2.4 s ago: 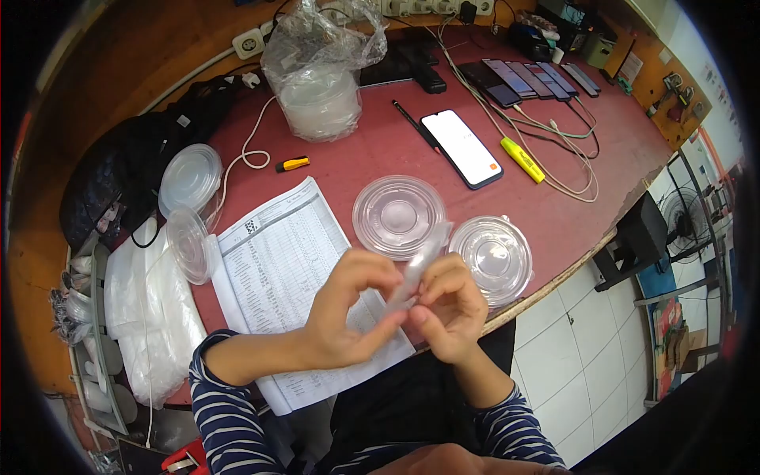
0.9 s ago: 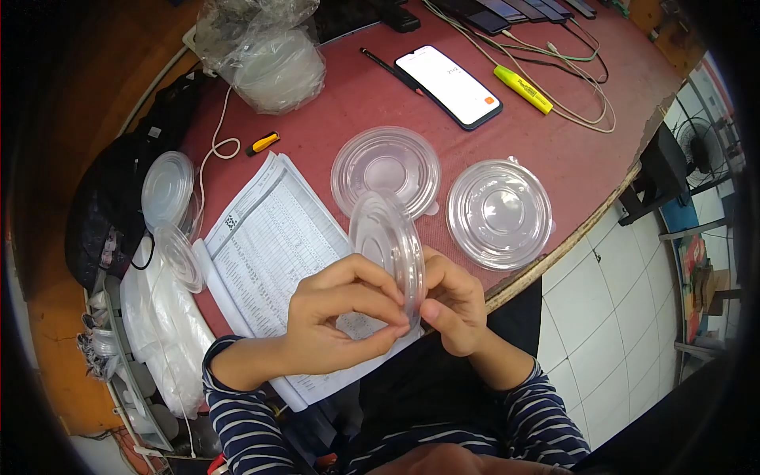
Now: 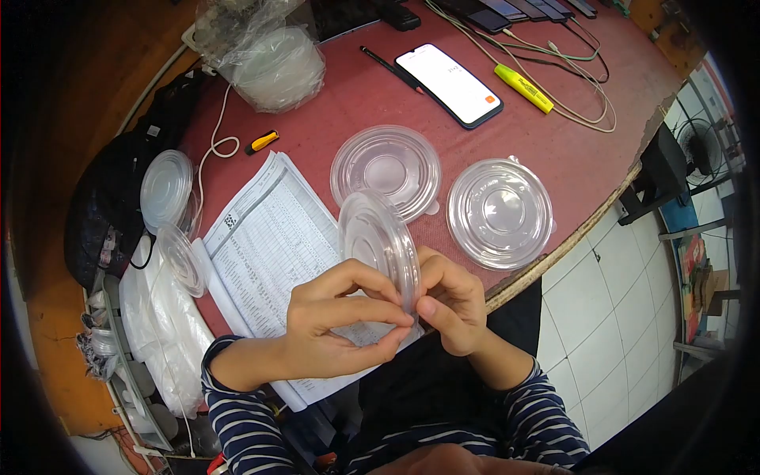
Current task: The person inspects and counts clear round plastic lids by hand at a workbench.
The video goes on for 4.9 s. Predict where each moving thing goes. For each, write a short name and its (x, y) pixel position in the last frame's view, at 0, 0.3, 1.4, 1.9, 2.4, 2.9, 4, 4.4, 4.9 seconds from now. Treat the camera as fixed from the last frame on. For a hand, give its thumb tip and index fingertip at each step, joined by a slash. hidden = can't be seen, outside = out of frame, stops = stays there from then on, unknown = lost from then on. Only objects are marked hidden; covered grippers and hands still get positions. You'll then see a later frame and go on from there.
clear round plastic lid: (379, 255) (379, 252) (250, 183) (151, 201) (173, 216) stops
clear round plastic lid: (385, 173) (385, 173) (385, 173) (385, 173) (364, 173) (350, 273) (352, 282) (357, 279) (346, 270)
left hand: (400, 329)/(408, 317) (395, 325)/(407, 316) (272, 267)/(263, 254) (177, 184)/(170, 174) (366, 226)/(357, 215) (360, 343)/(367, 318) (378, 370)/(375, 341) (379, 363)/(374, 341) (372, 339)/(364, 331)
right hand: (418, 305)/(408, 303) (416, 305)/(409, 304) (402, 298)/(388, 270) (407, 246)/(401, 222) (450, 198)/(450, 171) (366, 340)/(382, 315) unknown

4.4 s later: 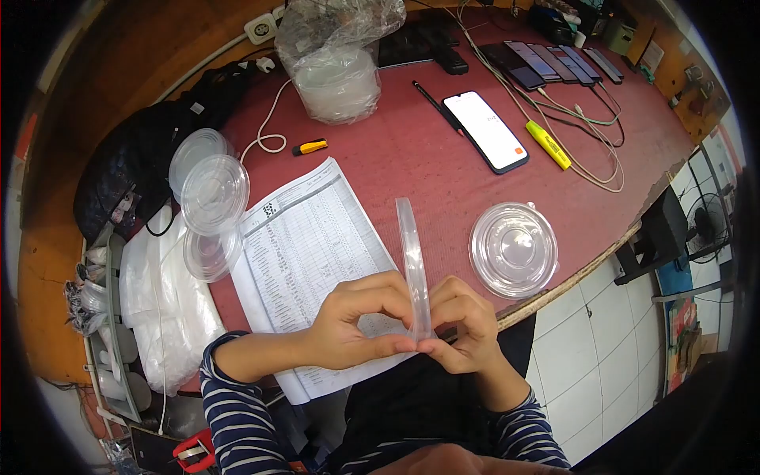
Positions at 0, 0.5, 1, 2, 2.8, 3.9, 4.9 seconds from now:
clear round plastic lid: (413, 271) (407, 262) (258, 244) (183, 175) (199, 248) stops
clear round plastic lid: (513, 249) (513, 249) (513, 249) (513, 249) (460, 270) (486, 269) (486, 266)
clear round plastic lid: (513, 249) (513, 249) (513, 249) (513, 249) (460, 270) (476, 265) (470, 263)
left hand: (416, 347)/(414, 328) (412, 327)/(406, 319) (200, 231)/(210, 240) (155, 164)/(149, 163) (442, 217)/(434, 182) (469, 322)/(471, 300) (471, 330)/(465, 300)
right hand: (409, 347)/(427, 325) (398, 337)/(415, 317) (285, 219)/(289, 194) (184, 161)/(204, 140) (491, 298)/(520, 247) (465, 326)/(481, 310) (473, 316)/(475, 314)

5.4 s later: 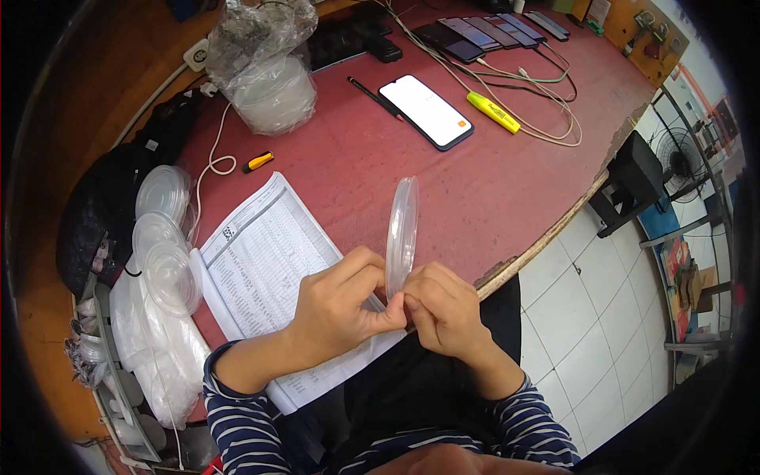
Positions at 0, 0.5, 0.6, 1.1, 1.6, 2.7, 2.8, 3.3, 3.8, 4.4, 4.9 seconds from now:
clear round plastic lid: (403, 240) (408, 231) (405, 249) (414, 264) (422, 288) (113, 215) (141, 221) (148, 225) stops
clear round plastic lid: (399, 240) (407, 227) (401, 237) (348, 177) (348, 177) (348, 177) (348, 177) (346, 178) (390, 243) (401, 260) (394, 254)
printed paper sheets: (285, 283) (285, 283) (285, 283) (285, 283) (285, 283) (263, 305) (262, 302) (284, 287) stops
left hand: (404, 294)/(386, 287) (384, 271)/(365, 274) (359, 250)/(343, 256) (368, 255)/(357, 232) (419, 363)/(410, 328) (130, 231)/(122, 230) (147, 232)/(138, 229) (293, 258)/(285, 244) (389, 273)/(382, 258) (411, 320)/(401, 305) (403, 311)/(392, 299)
right hand: (403, 301)/(407, 294) (400, 283)/(401, 282) (434, 282)/(433, 283) (479, 273)/(462, 284) (419, 363)/(418, 344) (293, 415)/(237, 374) (297, 441)/(234, 417) (367, 208)/(359, 181) (395, 315)/(399, 300) (413, 330)/(412, 312) (409, 318)/(405, 309)

